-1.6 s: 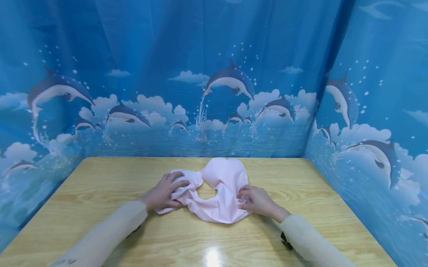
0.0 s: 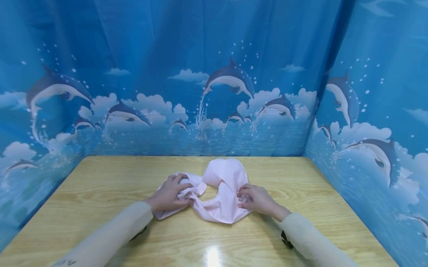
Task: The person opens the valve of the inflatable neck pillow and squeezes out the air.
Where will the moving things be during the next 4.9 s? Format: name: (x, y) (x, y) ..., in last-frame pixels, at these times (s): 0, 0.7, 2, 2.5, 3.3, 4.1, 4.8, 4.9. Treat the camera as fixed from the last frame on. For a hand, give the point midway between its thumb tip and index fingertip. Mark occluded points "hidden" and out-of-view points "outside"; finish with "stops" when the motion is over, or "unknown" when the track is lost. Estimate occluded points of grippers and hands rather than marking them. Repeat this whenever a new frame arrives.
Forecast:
left hand: (194, 195) (196, 199) (202, 192) stops

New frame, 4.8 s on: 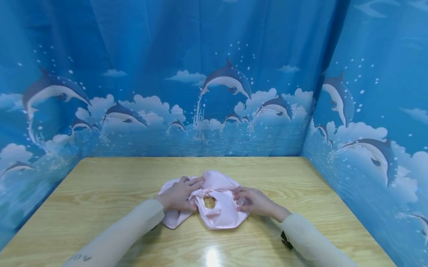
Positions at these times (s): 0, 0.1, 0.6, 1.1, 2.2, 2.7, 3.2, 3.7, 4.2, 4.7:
left hand: (201, 196) (201, 195) (203, 194) (204, 198) (207, 195) (209, 198) (207, 197) (206, 196) (207, 201) (208, 203)

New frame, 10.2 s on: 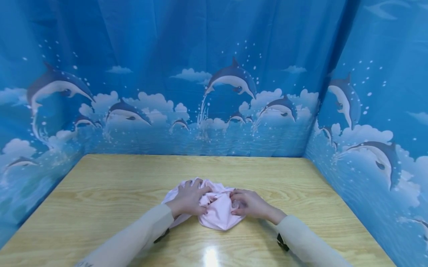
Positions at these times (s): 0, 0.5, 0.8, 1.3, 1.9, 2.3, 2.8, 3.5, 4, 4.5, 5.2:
left hand: (210, 201) (214, 199) (215, 200) (216, 202) (216, 197) (215, 197) (216, 195) (214, 202) stops

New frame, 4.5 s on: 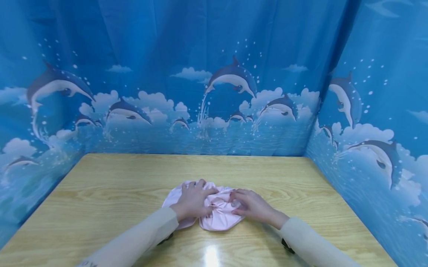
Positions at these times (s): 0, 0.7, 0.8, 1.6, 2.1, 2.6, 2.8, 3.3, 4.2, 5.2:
left hand: (217, 201) (214, 201) (214, 201) (216, 201) (215, 208) (216, 207) (215, 205) (213, 204) (215, 201) (206, 200)

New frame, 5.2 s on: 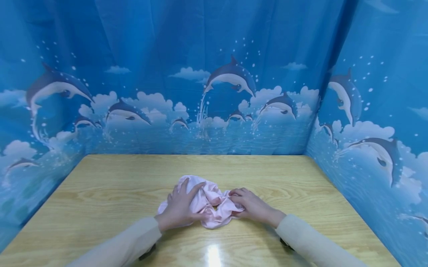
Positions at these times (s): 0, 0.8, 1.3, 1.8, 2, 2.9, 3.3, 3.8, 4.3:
left hand: (206, 199) (208, 204) (211, 205) (213, 200) (212, 200) (215, 202) (214, 202) (217, 198) (215, 201)

